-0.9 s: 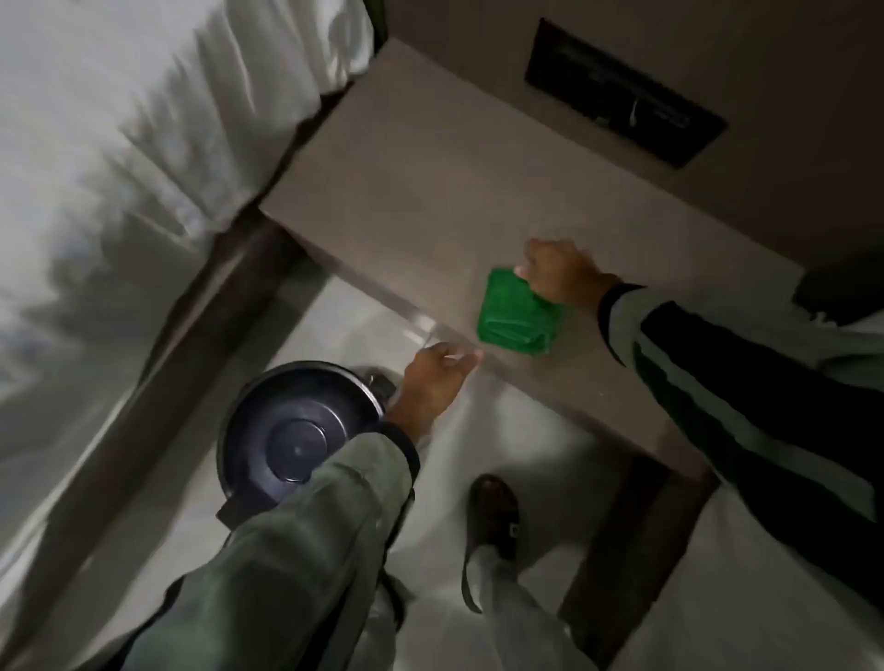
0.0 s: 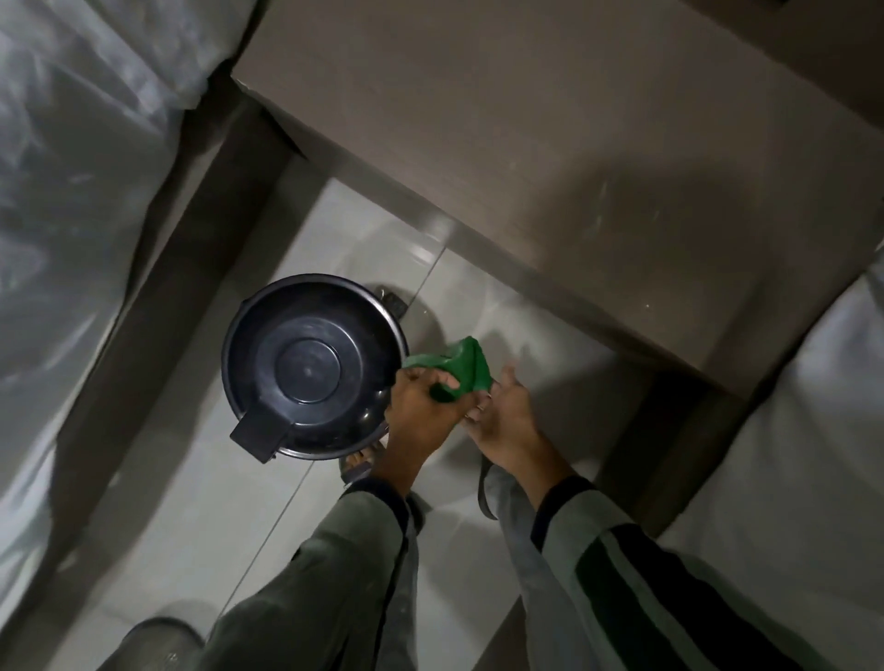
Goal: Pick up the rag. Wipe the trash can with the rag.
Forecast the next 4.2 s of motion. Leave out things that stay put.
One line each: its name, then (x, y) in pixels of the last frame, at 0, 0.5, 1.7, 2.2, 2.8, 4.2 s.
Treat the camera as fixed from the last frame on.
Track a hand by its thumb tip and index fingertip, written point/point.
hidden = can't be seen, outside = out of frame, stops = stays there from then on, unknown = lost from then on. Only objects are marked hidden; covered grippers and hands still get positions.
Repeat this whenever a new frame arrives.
green rag: (459, 368) (498, 402) (378, 360) (414, 355) (375, 398) (338, 367)
black pedal trash can with lid: (316, 367) (316, 367) (304, 360) (308, 379) (307, 421) (315, 448)
left hand: (485, 390)/(459, 390) (424, 380)/(366, 321) (255, 294)/(237, 296) (298, 363)/(245, 300) (304, 505)/(250, 400) (341, 497)/(285, 396)
right hand: (504, 363)/(462, 380) (497, 402)/(501, 390) (375, 384)/(388, 353) (410, 364)/(427, 351) (378, 425)/(383, 387) (358, 378)/(344, 361)

